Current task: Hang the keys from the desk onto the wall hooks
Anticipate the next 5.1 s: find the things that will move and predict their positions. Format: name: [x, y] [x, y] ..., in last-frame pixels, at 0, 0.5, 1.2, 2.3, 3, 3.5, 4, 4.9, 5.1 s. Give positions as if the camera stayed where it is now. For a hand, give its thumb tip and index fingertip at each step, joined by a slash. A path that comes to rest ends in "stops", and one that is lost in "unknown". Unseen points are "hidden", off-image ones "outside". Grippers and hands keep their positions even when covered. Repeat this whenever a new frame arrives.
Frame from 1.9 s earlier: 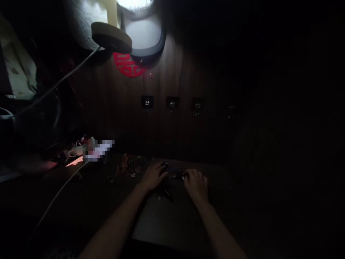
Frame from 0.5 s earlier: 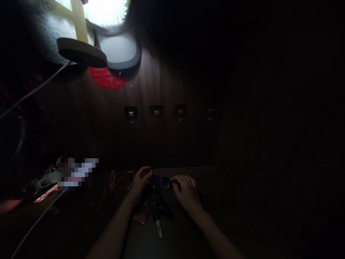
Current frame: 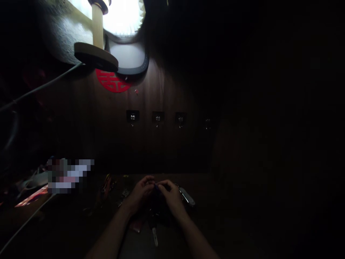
key ring with blue fob: [156, 189] [160, 189] [182, 131] [180, 135] stops
left hand: [155, 185]/[153, 178] [153, 186]/[152, 180] [140, 181]/[142, 176] [132, 180]/[135, 175] [147, 189]/[150, 186] [132, 189]/[138, 182] [121, 182]/[123, 174] [151, 198]/[155, 193] [150, 199]/[155, 193]
right hand: [158, 184]/[157, 185] [163, 177]/[164, 178] [184, 125]/[185, 126] [175, 171]/[174, 167] [171, 186]/[165, 181] [174, 186]/[167, 181] [158, 195]/[150, 185] [171, 189]/[162, 183] [168, 196]/[157, 193]

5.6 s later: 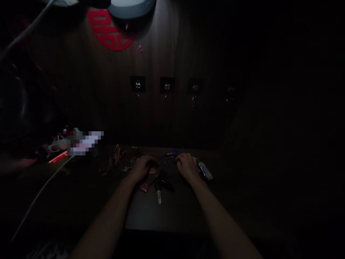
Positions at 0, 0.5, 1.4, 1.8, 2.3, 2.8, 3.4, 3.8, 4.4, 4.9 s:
keys with pink tag: [153, 170] [154, 169] [160, 162] [162, 160] [184, 145] [189, 115] [189, 119] stops
keys with pink rectangular tag: [144, 187] [144, 187] [144, 187] [144, 187] [144, 187] [144, 187] [144, 187] [144, 187] [144, 187] [150, 181]
left hand: [149, 164]/[157, 163] [149, 162]/[156, 156] [159, 156]/[160, 156] [161, 157]/[161, 158] [152, 153]/[153, 153] [153, 155]/[154, 153] [152, 154]/[153, 153] [148, 152]/[150, 151] [144, 150]/[146, 149] [156, 162]/[158, 161]
right hand: [179, 161]/[175, 161] [175, 163]/[173, 162] [166, 157]/[165, 151] [164, 159]/[164, 159] [186, 138]/[186, 139] [196, 99]/[198, 101] [191, 120]/[194, 118] [185, 147]/[185, 142] [162, 166]/[157, 174] [168, 163]/[165, 167]

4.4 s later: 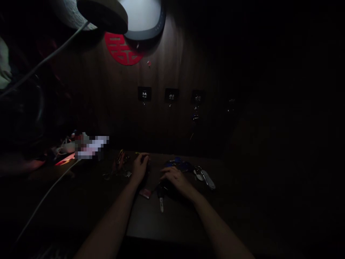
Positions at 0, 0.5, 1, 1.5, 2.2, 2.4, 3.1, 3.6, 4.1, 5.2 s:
black car key with fob: [162, 195] [166, 191] [170, 191] [172, 196] stops
keys with pink rectangular tag: [146, 193] [153, 188] [159, 184] [164, 179] [163, 177] [163, 177] [163, 176] [165, 173] [163, 174] [184, 157]
left hand: [148, 157]/[150, 155] [159, 168]/[161, 168] [165, 183]/[166, 177] [161, 180]/[165, 177] [161, 169]/[162, 170] [160, 166]/[162, 168] [160, 164]/[162, 165] [161, 166]/[164, 164] [159, 162]/[161, 163] [153, 156]/[155, 160]
right hand: [166, 173]/[160, 181] [171, 171]/[168, 174] [171, 172]/[168, 175] [174, 170]/[172, 177] [167, 173]/[163, 172] [167, 172]/[165, 173] [167, 170]/[165, 171] [170, 165]/[167, 166] [166, 166]/[165, 166] [187, 151]/[191, 148]

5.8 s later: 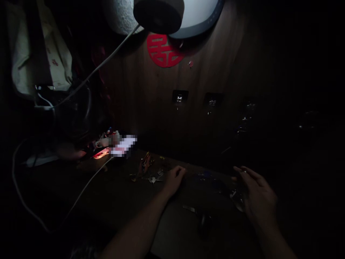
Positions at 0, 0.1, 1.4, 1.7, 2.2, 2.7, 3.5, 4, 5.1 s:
keys with pink rectangular tag: [239, 187] [239, 189] [246, 147] [246, 147] hidden hidden hidden hidden hidden
key ring with round blue fob: hidden hidden [203, 180] [203, 180] [203, 180] [203, 185] [199, 192] stops
left hand: [185, 169]/[187, 174] [185, 170]/[187, 174] [190, 171]/[190, 176] [187, 170]/[190, 173] [181, 165]/[184, 165] [198, 188]/[200, 185] [190, 173]/[190, 181] [184, 179]/[193, 177] [198, 190]/[202, 190]
right hand: [242, 172]/[244, 168] [241, 171]/[244, 167] [251, 145]/[257, 138] [245, 166]/[246, 160] [230, 182]/[225, 173] [235, 187]/[228, 177] [250, 190]/[246, 184] [218, 192]/[207, 180] [208, 192]/[201, 186]

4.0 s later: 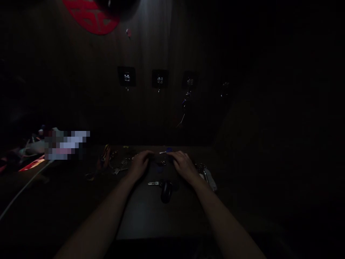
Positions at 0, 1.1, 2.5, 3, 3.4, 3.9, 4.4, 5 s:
key ring with round blue fob: [161, 166] [162, 166] [158, 158] [158, 161] [168, 156] [196, 136] [194, 105] [184, 103]
left hand: [147, 160]/[154, 155] [159, 164]/[162, 163] [157, 156]/[157, 155] [158, 156]/[157, 157] [148, 151]/[151, 152] [144, 149]/[147, 150] stops
right hand: [175, 160]/[166, 154] [168, 163]/[162, 160] [158, 158]/[159, 152] [158, 160]/[159, 158] [166, 152]/[168, 151] [194, 133]/[197, 133] [193, 100]/[196, 101] [184, 99]/[188, 99]

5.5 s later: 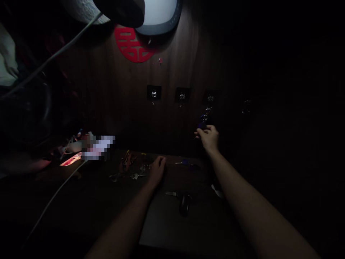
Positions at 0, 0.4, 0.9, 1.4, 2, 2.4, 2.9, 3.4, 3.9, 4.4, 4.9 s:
blue-headed key with fob: [186, 163] [186, 163] [186, 163] [186, 163] [175, 168] [178, 170] [179, 170] [179, 172] [175, 169] [174, 170] [172, 172]
left hand: [165, 158]/[167, 161] [165, 158]/[167, 161] [166, 160]/[168, 161] [168, 161]/[169, 163] [170, 167]/[174, 164] [175, 171]/[178, 166] [176, 167]/[177, 163] [176, 170]/[178, 166] [173, 164]/[173, 167] [175, 165]/[174, 169] [168, 158]/[174, 163]
right hand: [198, 129]/[203, 127] [197, 148]/[197, 146] [198, 165]/[191, 159] [191, 168]/[187, 163] [180, 168]/[177, 165] [180, 166]/[178, 162] [180, 163]/[179, 159] [180, 163]/[179, 159] [183, 160]/[177, 161] [179, 165]/[176, 164] [180, 167]/[178, 169]

